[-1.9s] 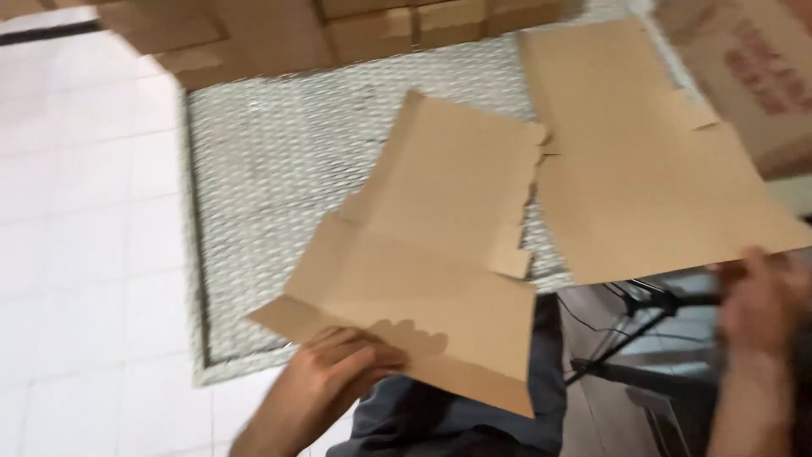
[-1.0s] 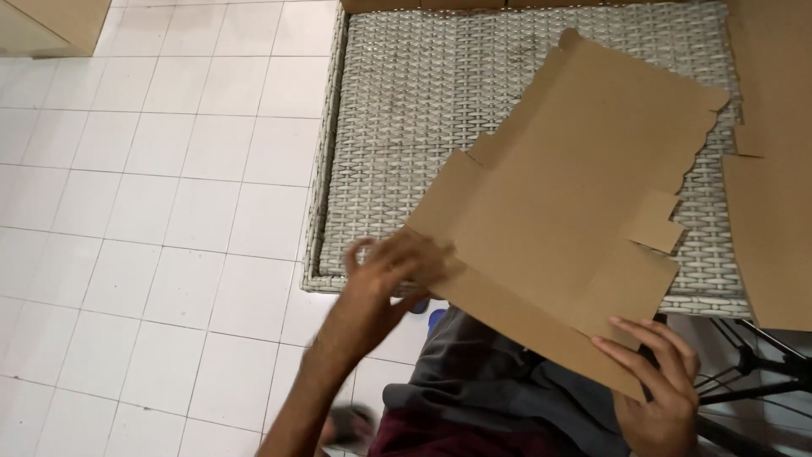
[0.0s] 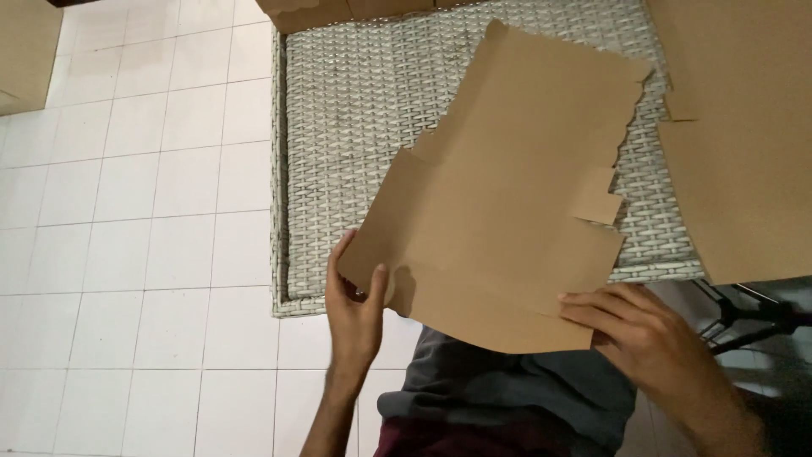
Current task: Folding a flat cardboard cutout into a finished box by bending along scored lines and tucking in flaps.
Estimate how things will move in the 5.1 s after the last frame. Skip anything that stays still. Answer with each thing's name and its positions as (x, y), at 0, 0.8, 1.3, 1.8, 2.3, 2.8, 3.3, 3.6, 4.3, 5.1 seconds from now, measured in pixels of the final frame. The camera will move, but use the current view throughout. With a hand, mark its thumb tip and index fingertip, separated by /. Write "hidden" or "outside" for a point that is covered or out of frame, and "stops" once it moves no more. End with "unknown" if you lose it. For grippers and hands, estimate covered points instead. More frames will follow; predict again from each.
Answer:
brown cardboard box cutout: (507, 197) (507, 193) (509, 172) (518, 166) (521, 163) (513, 148) (517, 147) (513, 153) (504, 155) (502, 155)
left hand: (384, 266)/(359, 235) (394, 266)/(379, 241) (424, 310)/(417, 256) (419, 300)/(442, 272) (418, 292)/(446, 273) (437, 269)/(438, 253) (443, 248)/(436, 213) (443, 247)/(444, 211) (435, 275)/(423, 225) (438, 277)/(444, 241)
right hand: (592, 336)/(559, 308) (574, 318)/(556, 293) (526, 326)/(555, 294) (550, 332)/(570, 295) (563, 323)/(532, 308) (553, 290)/(556, 273) (548, 263)/(569, 223) (545, 269)/(548, 241) (559, 315)/(518, 270) (558, 301)/(564, 267)

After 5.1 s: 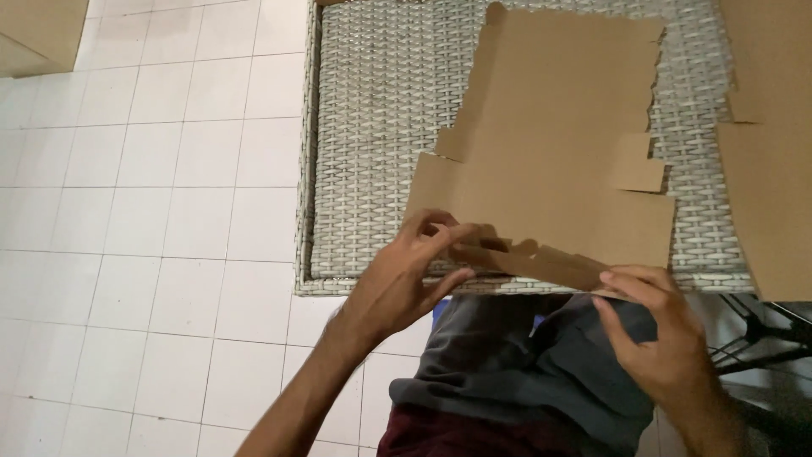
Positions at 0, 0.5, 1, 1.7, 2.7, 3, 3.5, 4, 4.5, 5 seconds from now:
brown cardboard box cutout: (552, 150) (557, 149) (561, 148) (564, 140) (562, 149) (559, 152) (562, 152) (465, 228) (469, 225) (527, 173)
left hand: (474, 272)/(482, 235) (479, 276)/(461, 207) (433, 210)/(416, 188) (511, 273)/(463, 187) (509, 285)/(479, 193) (505, 293)/(474, 187) (459, 234)/(437, 197) (322, 161)/(357, 166) (581, 308)/(518, 234) (537, 275)/(523, 197)
right hand: (594, 306)/(605, 273) (600, 314)/(603, 259) (657, 297)/(680, 257) (571, 298)/(632, 244) (557, 308)/(610, 233) (561, 314)/(610, 229) (698, 249)/(723, 186) (692, 234)/(708, 199) (639, 308)/(654, 285) (584, 346)/(581, 309)

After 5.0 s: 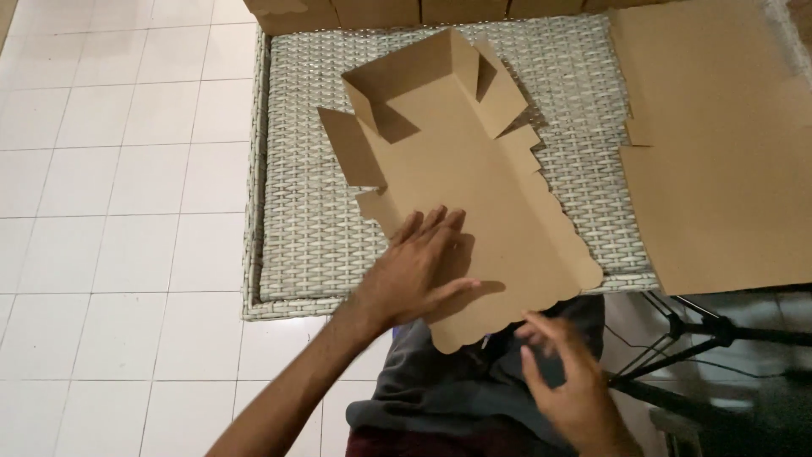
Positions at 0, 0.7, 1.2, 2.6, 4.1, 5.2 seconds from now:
brown cardboard box cutout: (463, 190) (451, 173) (454, 159) (457, 163) (445, 161) (454, 150)
left hand: (477, 283)/(462, 213) (459, 314)/(465, 291) (445, 286)/(444, 267) (416, 308)/(404, 282) (424, 303)/(369, 259) (407, 276)/(419, 220)
right hand: (524, 348)/(519, 314) (536, 304)/(514, 283) (514, 278)/(511, 259) (545, 292)/(564, 256) (548, 289)/(572, 244) (502, 279)/(506, 230)

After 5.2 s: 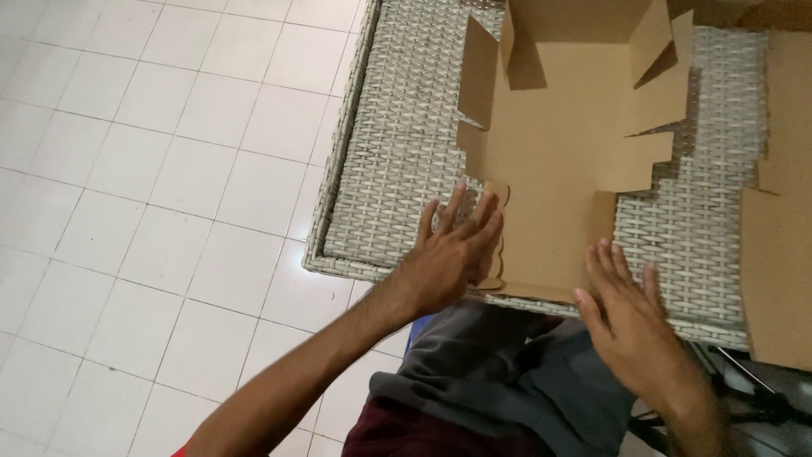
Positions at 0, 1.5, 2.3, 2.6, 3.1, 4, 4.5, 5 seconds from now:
brown cardboard box cutout: (565, 150) (571, 153) (570, 155) (576, 159) (582, 156) (584, 154) (578, 153) (601, 170)
left hand: (472, 266)/(501, 214) (488, 185)/(516, 146) (477, 189)/(505, 142) (528, 185)/(529, 160) (483, 225)/(489, 176) (513, 307)/(521, 272) (577, 296)/(572, 292) (554, 301)/(553, 304)
right hand: (577, 295)/(591, 246) (606, 183)/(624, 151) (607, 193)/(611, 155) (620, 181)/(646, 163) (675, 240)/(682, 200) (597, 312)/(598, 271) (595, 280)/(596, 277) (577, 310)/(591, 300)

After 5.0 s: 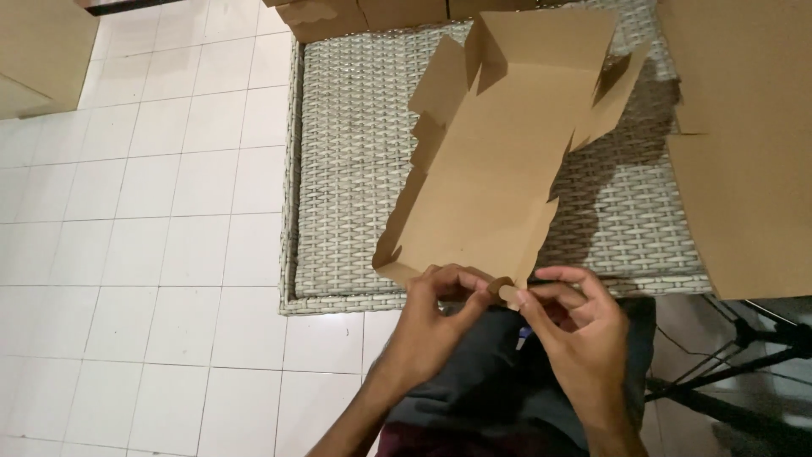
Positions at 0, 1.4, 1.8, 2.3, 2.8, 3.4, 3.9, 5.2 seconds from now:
brown cardboard box cutout: (495, 159) (522, 161) (522, 163) (520, 161) (519, 161) (519, 155) (511, 152) (514, 146)
left hand: (492, 289)/(495, 292) (516, 282)/(521, 294) (514, 281)/(514, 290) (516, 284)/(515, 291) (521, 287)/(518, 294) (504, 290)/(503, 288) (468, 296)/(454, 286) (438, 289)/(446, 279)
right hand: (521, 292)/(534, 279) (525, 296)/(540, 292) (528, 294)/(543, 293) (527, 293)/(545, 296) (528, 296)/(533, 299) (521, 293)/(522, 290) (472, 288)/(470, 278) (470, 279)/(458, 274)

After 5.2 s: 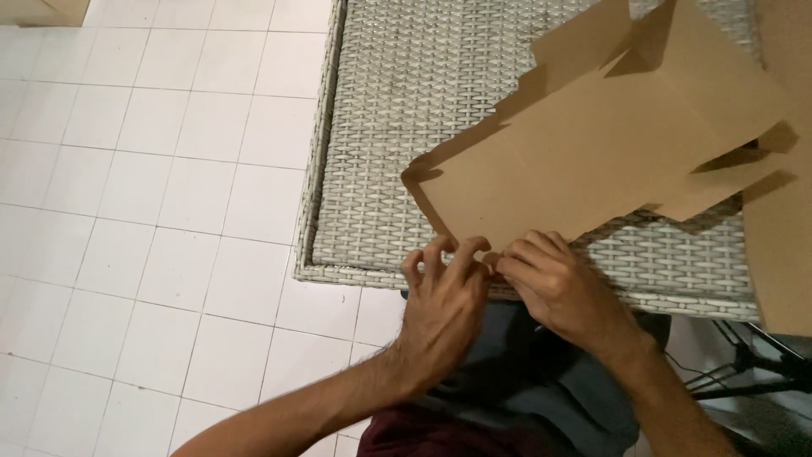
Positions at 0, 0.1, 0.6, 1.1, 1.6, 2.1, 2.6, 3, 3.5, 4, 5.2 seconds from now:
brown cardboard box cutout: (590, 140) (590, 138) (596, 135) (593, 135) (592, 137) (589, 196) (548, 199) (496, 205) (485, 221) (489, 223) (470, 213)
left hand: (471, 281)/(481, 271) (475, 279)/(481, 269) (491, 273)/(489, 277) (492, 279)/(487, 280) (483, 286)/(484, 263) (646, 396)/(663, 362) (537, 329)/(538, 319) (586, 307)/(605, 284) (650, 299)/(623, 287) (689, 297)/(653, 285) (628, 273)/(608, 283)
right hand: (507, 275)/(495, 268) (509, 273)/(495, 267) (503, 272)/(498, 272) (503, 274)/(500, 275) (546, 292)/(563, 259) (615, 367)/(656, 320) (698, 296)/(692, 254) (669, 306)/(685, 286) (649, 310)/(665, 285) (642, 319)/(645, 320) (612, 307)/(609, 309)

